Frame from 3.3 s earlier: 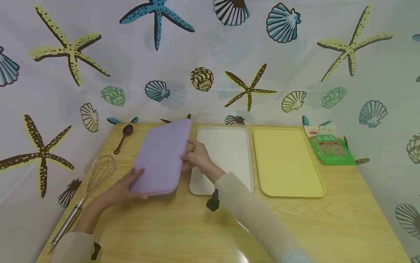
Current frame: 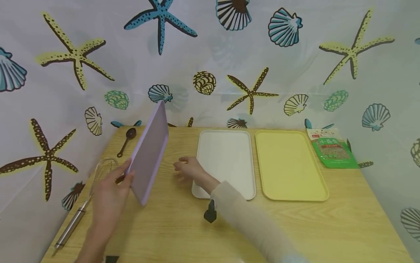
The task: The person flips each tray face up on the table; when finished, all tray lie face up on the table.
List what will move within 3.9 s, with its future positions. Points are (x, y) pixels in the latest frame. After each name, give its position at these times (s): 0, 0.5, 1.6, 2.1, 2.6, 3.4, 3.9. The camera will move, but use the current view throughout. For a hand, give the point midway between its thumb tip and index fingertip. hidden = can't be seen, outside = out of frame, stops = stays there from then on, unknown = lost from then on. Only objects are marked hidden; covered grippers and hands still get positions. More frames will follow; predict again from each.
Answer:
purple plastic tray: (150, 152) (140, 153) (150, 159) (154, 159) (156, 161) stops
left hand: (130, 164) (113, 161) (108, 170) (113, 173) (115, 175) stops
right hand: (170, 158) (169, 169) (175, 161) stops

